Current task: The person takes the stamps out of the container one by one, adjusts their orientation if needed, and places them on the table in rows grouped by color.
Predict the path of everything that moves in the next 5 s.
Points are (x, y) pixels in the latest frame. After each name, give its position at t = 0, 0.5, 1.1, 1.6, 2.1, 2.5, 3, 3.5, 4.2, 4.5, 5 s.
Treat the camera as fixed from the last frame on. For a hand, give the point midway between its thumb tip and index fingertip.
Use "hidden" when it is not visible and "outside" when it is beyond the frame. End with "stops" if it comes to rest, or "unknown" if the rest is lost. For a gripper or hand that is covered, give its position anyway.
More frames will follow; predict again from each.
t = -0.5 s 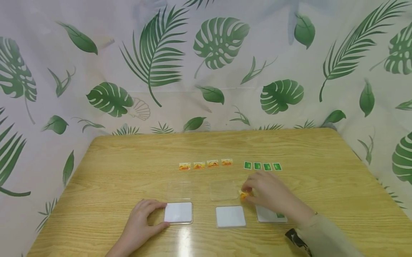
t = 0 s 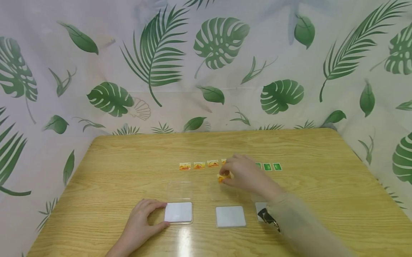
yellow-orange stamp: (223, 178) (198, 170) (171, 167) stops
right hand: (227, 175) (205, 166) (181, 165) (178, 165) (180, 161) (194, 165) (252, 187) (282, 202) stops

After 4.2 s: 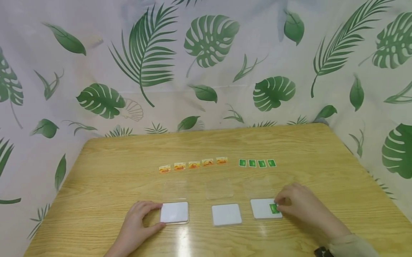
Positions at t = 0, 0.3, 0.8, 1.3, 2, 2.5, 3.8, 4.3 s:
green stamp: (274, 208) (274, 208) (274, 209) (274, 209) (272, 207) (272, 207) (283, 162) (282, 162)
right hand: (275, 199) (275, 200) (275, 199) (275, 200) (274, 202) (275, 203) (285, 160) (283, 157)

